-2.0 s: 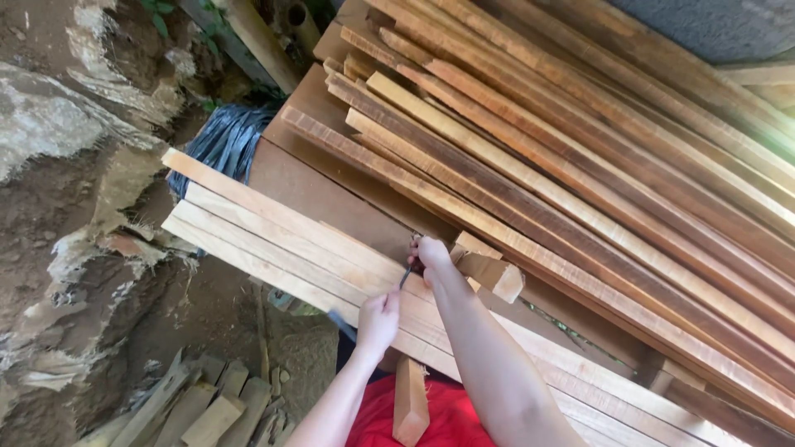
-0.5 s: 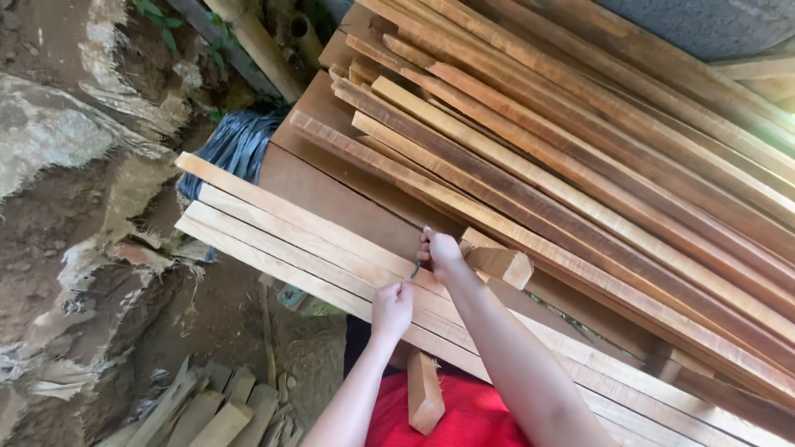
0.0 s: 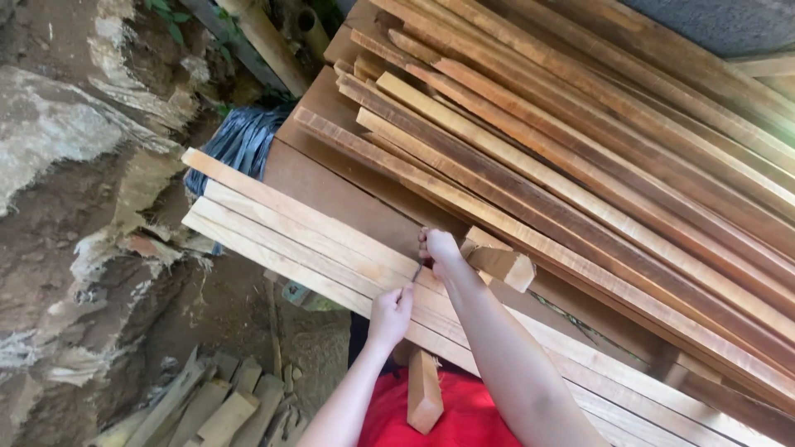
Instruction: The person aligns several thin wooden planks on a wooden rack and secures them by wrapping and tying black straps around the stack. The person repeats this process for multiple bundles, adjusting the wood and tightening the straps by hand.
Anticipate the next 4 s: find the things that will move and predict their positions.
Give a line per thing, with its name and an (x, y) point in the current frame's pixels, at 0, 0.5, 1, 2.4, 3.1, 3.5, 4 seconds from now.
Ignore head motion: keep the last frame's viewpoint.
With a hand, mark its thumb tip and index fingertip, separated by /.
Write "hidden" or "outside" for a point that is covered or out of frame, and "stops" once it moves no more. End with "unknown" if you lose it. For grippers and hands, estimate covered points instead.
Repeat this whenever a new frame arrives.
left hand: (409, 282)/(404, 302) (408, 284)/(404, 304) (406, 283)/(397, 302) (404, 293)/(394, 316) (406, 275)/(400, 283) stops
right hand: (426, 229)/(422, 234) (425, 225)/(418, 236) (428, 239)/(420, 252) (420, 238)/(417, 251) (424, 233)/(419, 243) (418, 236)/(418, 243) (414, 233)/(411, 239)

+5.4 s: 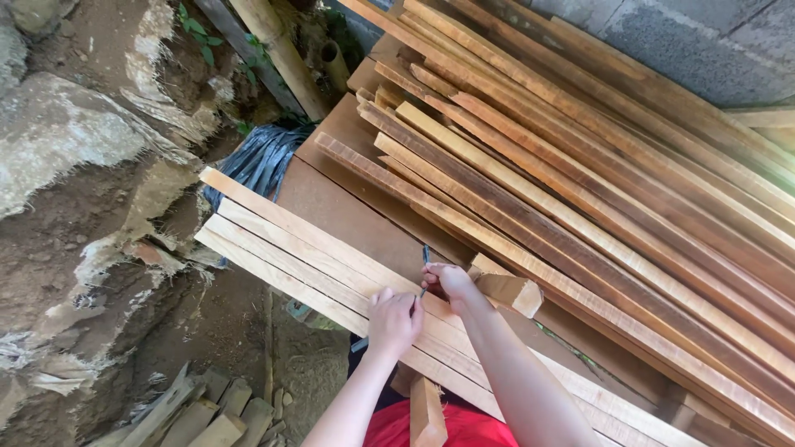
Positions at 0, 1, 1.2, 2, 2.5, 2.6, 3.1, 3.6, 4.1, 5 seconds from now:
black plastic strap: (421, 293) (421, 295) (420, 293) (411, 306) (408, 316) (409, 316) (419, 301) (424, 288) (424, 284) (428, 280)
left hand: (418, 299)/(411, 306) (419, 303)/(413, 309) (419, 304)/(413, 308) (399, 343)/(399, 361) (395, 347)/(396, 369) (394, 346)/(397, 364) (393, 235)/(396, 252) (426, 217)/(424, 231) (418, 276)/(417, 277) (425, 270)/(421, 271)

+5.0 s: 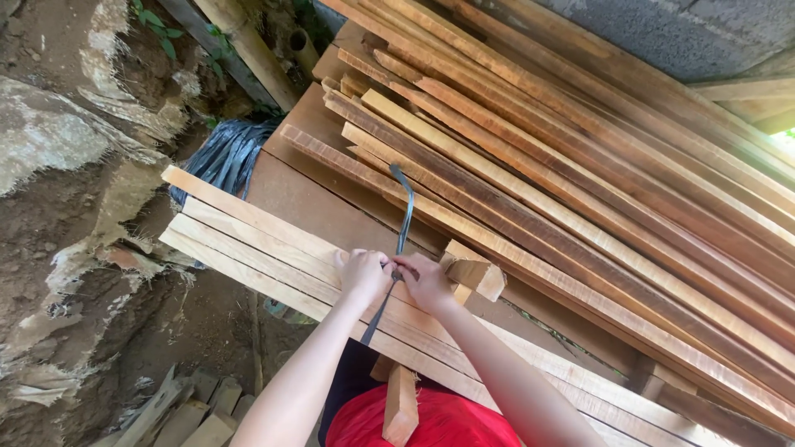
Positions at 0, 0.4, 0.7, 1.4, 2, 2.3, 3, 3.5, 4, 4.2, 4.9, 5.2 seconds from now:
black plastic strap: (395, 274) (394, 276) (396, 276) (398, 300) (403, 285) (401, 284) (404, 283) (396, 287) (396, 287) (401, 289) (409, 278) (409, 271)
left hand: (392, 265)/(388, 266) (392, 265)/(388, 269) (391, 265)/(388, 270) (390, 276)/(384, 276) (395, 264)/(385, 266) (400, 281)/(398, 284) (401, 282)/(396, 285) (326, 318)/(341, 312) (329, 317)/(339, 308) (329, 317)/(338, 309) (407, 284)/(403, 278) (405, 279)/(403, 279)
right hand: (399, 267)/(396, 260) (401, 270)/(400, 278) (392, 279)/(404, 279) (409, 323)/(418, 325) (408, 260)/(400, 269) (407, 254)/(400, 264) (411, 248)/(404, 260) (373, 290)/(403, 304) (371, 293)/(396, 304) (385, 272)/(397, 279) (415, 253)/(410, 260) (413, 243)/(410, 252)

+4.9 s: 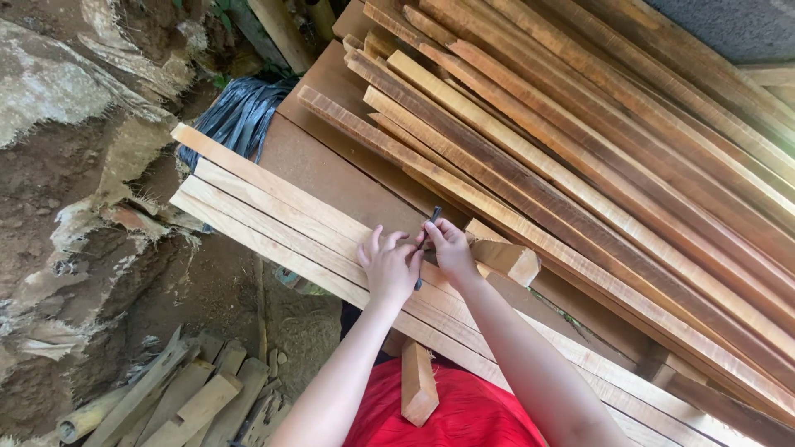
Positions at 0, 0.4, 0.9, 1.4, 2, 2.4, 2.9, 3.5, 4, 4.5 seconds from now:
bundle of pale wooden planks: (475, 323) (475, 323) (475, 323) (472, 318) (478, 321) (483, 317) (489, 304) (500, 309) stops
left hand: (421, 254)/(416, 248) (419, 248)/(417, 248) (415, 255)/(413, 251) (336, 284)/(356, 275) (338, 280)/(360, 270) (343, 274)/(359, 266) (357, 270)/(337, 244) (267, 206)/(263, 184) (241, 144)/(228, 110) (225, 135)/(226, 116)
right hand: (429, 222)/(424, 230) (426, 212)/(422, 221) (435, 209)/(423, 217) (387, 254)/(412, 270) (390, 251)/(420, 266) (389, 237)/(418, 255) (392, 233)/(417, 243) (344, 202)/(366, 173) (244, 122)/(267, 145) (278, 121)/(294, 137)

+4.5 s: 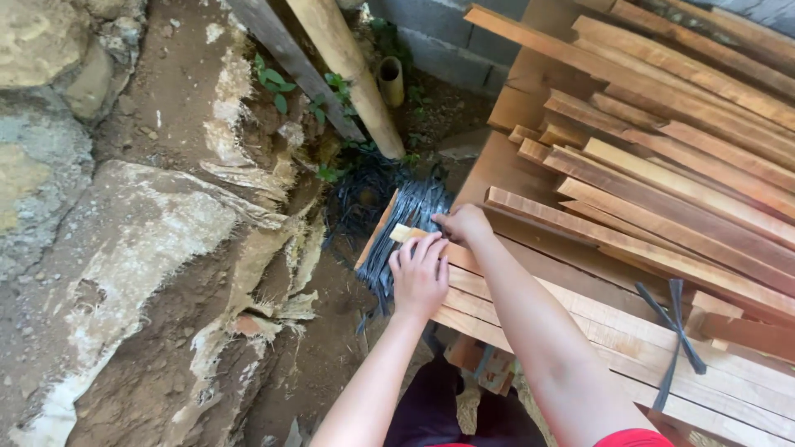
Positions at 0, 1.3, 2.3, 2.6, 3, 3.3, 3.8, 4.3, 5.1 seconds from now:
bundle of pale wooden planks: (671, 372) (671, 372) (671, 372) (671, 372) (671, 372) (683, 374) (680, 387) (674, 387) (683, 373)
black plastic strap: hidden (722, 358) (748, 376) outside outside outside outside outside outside
left hand: (445, 260)/(442, 241) (691, 382)/(688, 344) (724, 396)/(690, 326) outside/(761, 359) outside outside outside outside outside
right hand: (433, 218)/(448, 230) (792, 394)/(782, 393) outside outside outside outside outside outside outside

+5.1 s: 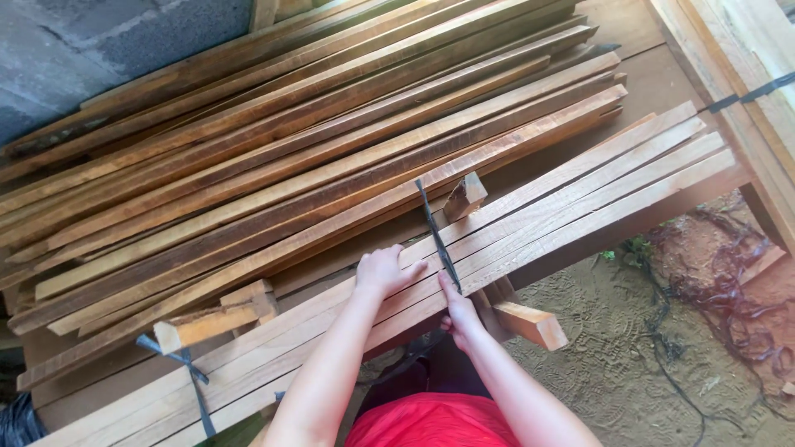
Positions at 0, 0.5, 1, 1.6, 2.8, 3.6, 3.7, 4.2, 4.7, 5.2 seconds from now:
bundle of pale wooden planks: (373, 304) (373, 310) (371, 317) (371, 312) (367, 324) (374, 324) (375, 324) (371, 319) stops
black plastic strap: (447, 263) (449, 266) (446, 275) (447, 270) (444, 297) (445, 330) (446, 330) (406, 259) (413, 236) (403, 247)
left hand: (427, 264)/(399, 253) (434, 266)/(402, 255) (424, 271)/(396, 271) (432, 334)/(407, 264) (422, 278)/(395, 253) (408, 275)/(397, 255) (402, 264)/(396, 259) (417, 265)/(403, 273) (414, 230)/(415, 244) (405, 233)/(409, 245)
right hand: (442, 275)/(442, 297) (443, 278)/(440, 296) (440, 285)/(434, 298) (444, 283)/(433, 293) (452, 317)/(447, 324) (447, 334)/(443, 332) (446, 332)/(444, 320) (438, 325)/(439, 314) (453, 343)/(451, 335) (421, 294)/(426, 308)

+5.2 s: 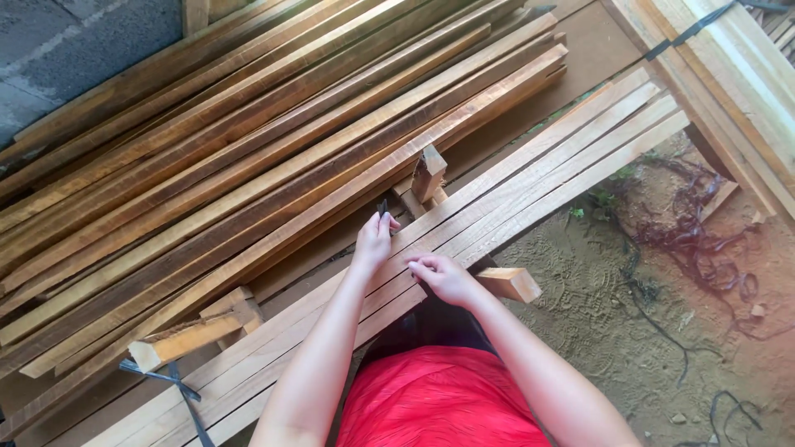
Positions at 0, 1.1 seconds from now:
right hand: (411, 268)/(418, 282) (399, 235)/(399, 226)

